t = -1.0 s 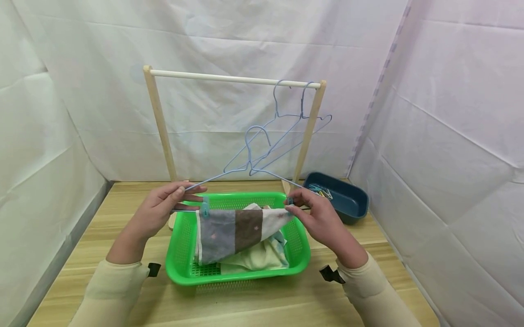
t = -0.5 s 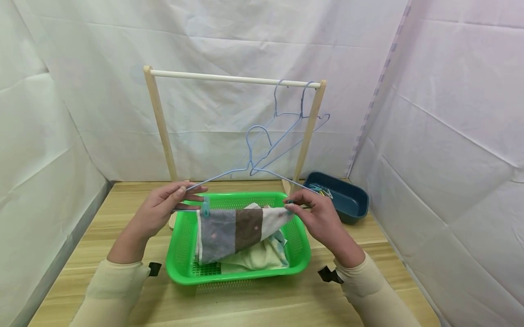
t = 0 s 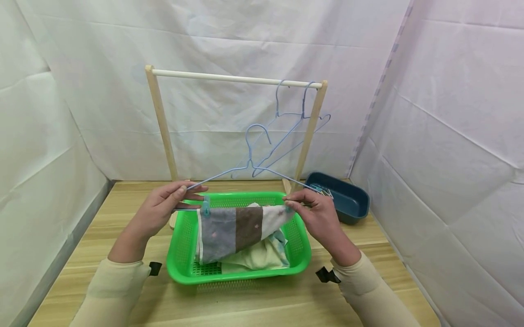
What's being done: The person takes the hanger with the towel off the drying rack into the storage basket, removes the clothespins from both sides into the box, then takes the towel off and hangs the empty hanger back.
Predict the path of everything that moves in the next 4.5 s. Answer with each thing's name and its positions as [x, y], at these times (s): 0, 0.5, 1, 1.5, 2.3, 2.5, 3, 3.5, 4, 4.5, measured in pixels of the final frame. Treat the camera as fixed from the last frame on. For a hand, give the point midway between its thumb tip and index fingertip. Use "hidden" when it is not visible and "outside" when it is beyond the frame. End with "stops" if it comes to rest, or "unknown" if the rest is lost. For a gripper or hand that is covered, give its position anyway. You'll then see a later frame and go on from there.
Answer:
light blue clothespin: [289, 206] [290, 207] [293, 205] [302, 194] [330, 176] [331, 174] [328, 177] [323, 186] [318, 189] [316, 188]
right hand: [287, 204] [290, 201] [292, 198] [305, 187] [331, 169] [330, 169] [326, 176] [325, 190] [328, 200] [326, 201]

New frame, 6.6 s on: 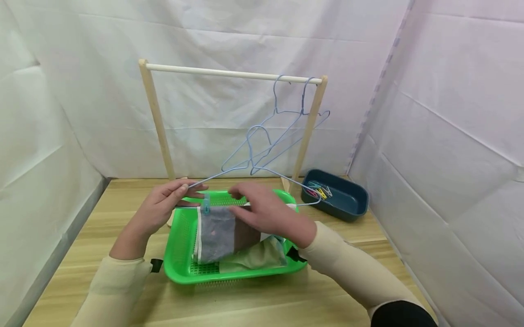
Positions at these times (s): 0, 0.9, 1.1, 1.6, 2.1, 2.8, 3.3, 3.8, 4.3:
light blue clothespin: [206, 204] [204, 203] [204, 204] [204, 202] [204, 210] [211, 191] [222, 187] [253, 176] [303, 157]
right hand: [227, 202] [199, 210] [198, 210] [200, 210] [201, 209] [204, 198] [218, 194] [250, 179] [301, 159]

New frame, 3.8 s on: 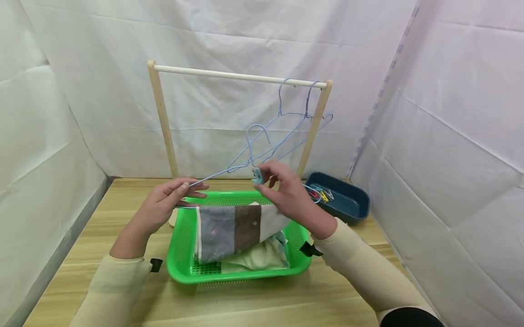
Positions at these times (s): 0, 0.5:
light blue clothespin: [257, 177] [306, 160]
right hand: [254, 181] [304, 162]

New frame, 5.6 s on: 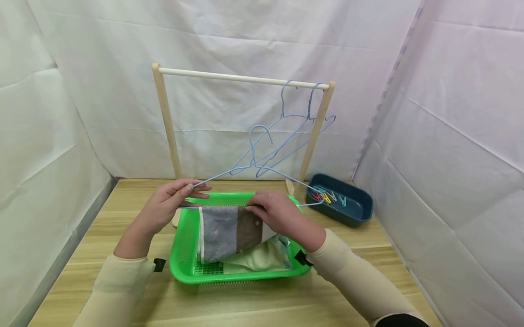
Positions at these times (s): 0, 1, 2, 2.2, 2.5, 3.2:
light blue wire hanger: [253, 171] [251, 171] [248, 170] [248, 169] [248, 166] [246, 151]
gray, brown and white striped towel: [239, 231] [235, 216] [245, 203] [246, 201] [248, 198] [253, 189]
right hand: [246, 211] [245, 195] [253, 176] [254, 174] [256, 169] [265, 153]

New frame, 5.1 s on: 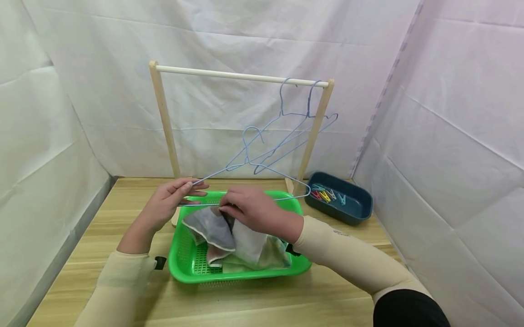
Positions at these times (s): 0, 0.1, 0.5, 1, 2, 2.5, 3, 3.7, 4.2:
light blue wire hanger: [246, 169] [246, 169] [247, 169] [246, 169] [201, 133] [183, 113] [184, 105] [216, 104] [221, 116]
gray, brown and white striped towel: [229, 234] [227, 237] [226, 245] [227, 245] [226, 240] stops
left hand: [196, 184] [196, 184] [197, 185] [194, 185] [140, 158] [121, 140] [127, 131] [169, 124] [178, 137]
right hand: [220, 212] [219, 218] [220, 240] [225, 243] [232, 234] [241, 229] [260, 227] [260, 233] [260, 234]

